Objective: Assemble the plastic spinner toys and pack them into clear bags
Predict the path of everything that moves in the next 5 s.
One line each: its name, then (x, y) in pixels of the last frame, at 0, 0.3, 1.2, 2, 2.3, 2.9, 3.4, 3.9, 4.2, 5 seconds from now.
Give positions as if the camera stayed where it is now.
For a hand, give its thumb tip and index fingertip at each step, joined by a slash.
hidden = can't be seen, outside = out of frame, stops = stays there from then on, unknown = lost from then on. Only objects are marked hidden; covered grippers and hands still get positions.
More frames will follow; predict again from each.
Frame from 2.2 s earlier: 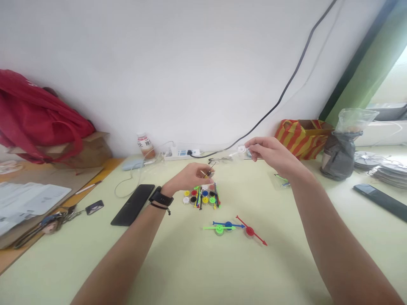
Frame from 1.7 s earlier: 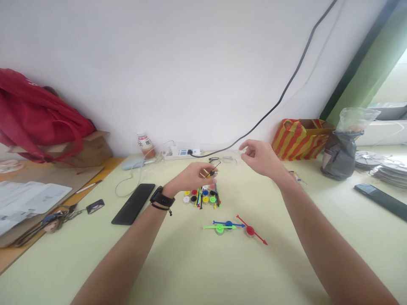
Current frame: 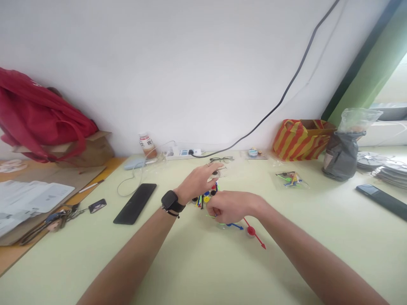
clear plastic zip bag: (214, 170) (214, 171) (213, 173) (219, 178) (219, 177) (218, 171) (214, 168) (208, 163) (209, 168) (219, 174)
green spinner toy: (222, 225) (226, 212) (242, 160) (225, 161) (226, 170) (216, 174) (213, 170) (205, 167) (207, 172) (217, 177)
blue spinner toy: (230, 225) (230, 225) (230, 225) (230, 225) (230, 225) (230, 225) (230, 225) (228, 222) (214, 193) (221, 167)
left hand: (216, 178)/(226, 166) (216, 178)/(226, 165) (219, 178)/(223, 164) (228, 189)/(230, 179) (230, 189)/(229, 181) (227, 181)/(228, 168) (221, 177)/(222, 167) (218, 171)/(215, 162) (220, 180)/(218, 167) (230, 183)/(227, 175)
right hand: (225, 219)/(221, 217) (223, 220)/(221, 215) (250, 155)/(248, 156) (236, 157)/(231, 159) (233, 157)/(226, 157) (229, 153)/(229, 159) (234, 154)/(228, 147) (223, 224)/(216, 224) (218, 186)/(215, 191) (230, 156)/(228, 158)

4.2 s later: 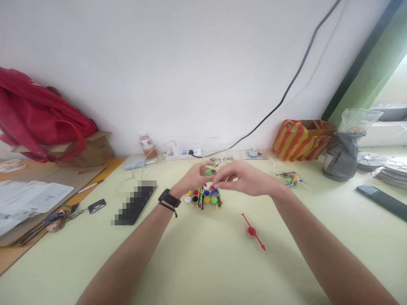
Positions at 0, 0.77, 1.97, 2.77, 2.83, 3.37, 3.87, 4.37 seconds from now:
clear plastic zip bag: (210, 168) (220, 175) (213, 171) (220, 180) (221, 180) (219, 177) (220, 186) (228, 176)
green spinner toy: (208, 172) (218, 177) (210, 175) (215, 182) (216, 183) hidden hidden hidden
blue spinner toy: (216, 193) (221, 168) (211, 171) (219, 179) (220, 179) (219, 176) (219, 185) (229, 178)
red spinner toy: (252, 231) (252, 231) (249, 227) (239, 156) (237, 160) (219, 173) (218, 182) (226, 178)
left hand: (220, 180)/(219, 167) (230, 183)/(228, 175) (224, 182)/(222, 171) (228, 191)/(228, 178) (228, 192)/(230, 180) (228, 188)/(229, 178) (223, 201)/(231, 187) (235, 186)/(237, 178)
right hand: (219, 187)/(216, 191) (231, 157)/(229, 158) (243, 217)/(240, 216) (249, 152)/(251, 152) (246, 155)/(247, 156) (238, 153)/(238, 153) (243, 185)/(235, 176) (243, 162)/(241, 149)

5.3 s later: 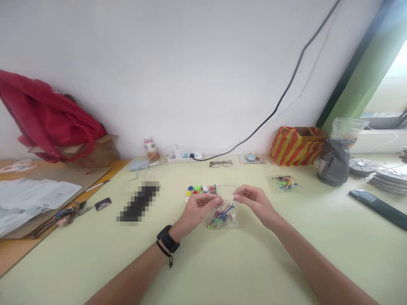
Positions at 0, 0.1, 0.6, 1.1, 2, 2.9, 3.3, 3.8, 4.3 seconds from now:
clear plastic zip bag: (223, 213) (223, 212) (220, 213) (220, 219) (224, 220) (221, 221) (221, 220) (222, 215) (223, 215)
blue spinner toy: (223, 217) (223, 216) (220, 219) (218, 222) (223, 225) (220, 225) (219, 224) (221, 219) (222, 220)
red spinner toy: (219, 215) (220, 215) hidden hidden (221, 230) (217, 232) (216, 230) (217, 218) (218, 219)
left hand: (220, 201)/(222, 199) (220, 200)/(221, 198) (213, 196)/(212, 193) (213, 197)/(210, 197) (216, 198)/(215, 197) (214, 197)/(213, 196) (215, 198)/(215, 197) (213, 196)/(215, 194) (215, 202)/(215, 196)
right hand: (234, 197)/(235, 198) (234, 196)/(236, 198) (235, 196)/(234, 195) (228, 209)/(227, 204) (234, 198)/(232, 196) (232, 197)/(231, 197) (231, 199)/(229, 198) (235, 197)/(231, 195) (236, 196)/(231, 195)

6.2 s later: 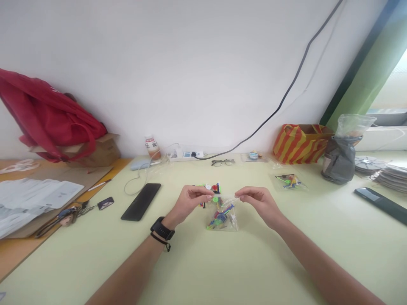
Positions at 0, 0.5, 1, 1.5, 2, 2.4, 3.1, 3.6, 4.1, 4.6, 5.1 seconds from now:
left hand: (213, 197)/(214, 196) (216, 196)/(216, 199) (217, 197)/(216, 197) (217, 199)/(217, 196) (217, 199)/(218, 193) (216, 197)/(216, 197) (218, 200)/(218, 200) (218, 198)/(217, 199) (221, 199)/(219, 199) (219, 200)/(220, 197) (220, 203)/(218, 201)

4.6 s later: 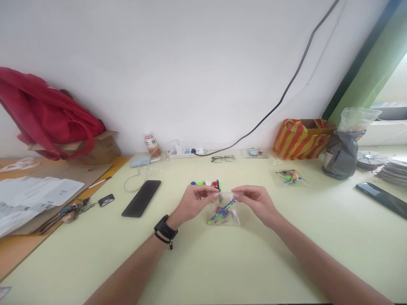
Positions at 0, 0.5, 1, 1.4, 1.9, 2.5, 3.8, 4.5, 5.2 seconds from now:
clear plastic zip bag: (224, 209) (223, 210) (225, 218) (225, 223) (222, 225) (255, 202) (311, 195) stops
green spinner toy: (219, 217) (218, 216) (219, 224) (219, 228) (215, 229) (251, 203) (309, 193) stops
blue spinner toy: (223, 211) (223, 211) (224, 218) (223, 222) (220, 223) (253, 203) (312, 194) stops
green plastic disc: hidden hidden hidden hidden hidden (215, 196) hidden (220, 199) (227, 202)
bunch of colored plastic arrows: hidden hidden (219, 190) (219, 190) (219, 190) (219, 190) (217, 193) (225, 194) (229, 191)
left hand: (219, 197)/(219, 194) (219, 199)/(218, 197) (222, 201)/(222, 204) (228, 208)/(229, 208) (224, 208)/(221, 209) (213, 189)/(213, 193) (204, 195)/(208, 184) (207, 194)/(213, 183) (217, 204)/(225, 196)
right hand: (235, 196)/(231, 194) (235, 197)/(230, 198) (234, 198)/(230, 195) (228, 206)/(227, 209) (230, 210)/(234, 214) (264, 195)/(265, 201) (210, 194)/(206, 192) (233, 198)/(225, 189) (236, 198)/(229, 197)

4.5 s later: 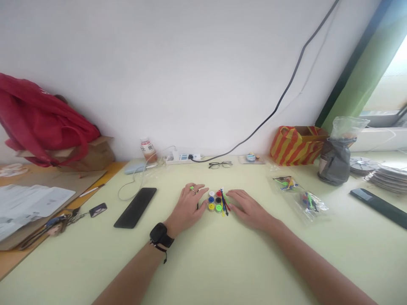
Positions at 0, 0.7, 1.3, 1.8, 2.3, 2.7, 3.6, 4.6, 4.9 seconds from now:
white plastic disc: (212, 193) (212, 193) (212, 193) (212, 193) (221, 210) (224, 216) (222, 215) (215, 202) (214, 202)
white plastic arrow: hidden hidden hidden hidden (232, 197) (234, 191) (229, 192) (215, 211) (222, 208)
green plastic disc: (219, 208) (226, 210) (228, 203) (228, 204) (228, 204) (228, 204) (228, 204) hidden hidden
yellow plastic disc: (211, 207) (218, 208) (223, 198) stops
black plastic disc: (218, 200) (219, 199) (223, 195) (225, 192) stops
bunch of colored plastic arrows: (224, 202) (228, 199) (233, 201) (233, 198) (234, 199) (233, 196) (229, 190) stops
left hand: (205, 201)/(211, 191) (216, 212)/(223, 204) (213, 207)/(219, 196) (217, 211)/(219, 201) (220, 213)/(222, 213) (225, 221)/(227, 220) (227, 221)/(226, 220) (224, 213)/(227, 206) (224, 213)/(226, 206)
right hand: (231, 206)/(224, 196) (235, 206)/(228, 205) (229, 206)/(223, 196) (240, 195)/(230, 190) (241, 193)/(239, 196) (242, 190)/(240, 193) (234, 192)/(230, 192) (225, 211)/(219, 207) (227, 210)/(221, 210)

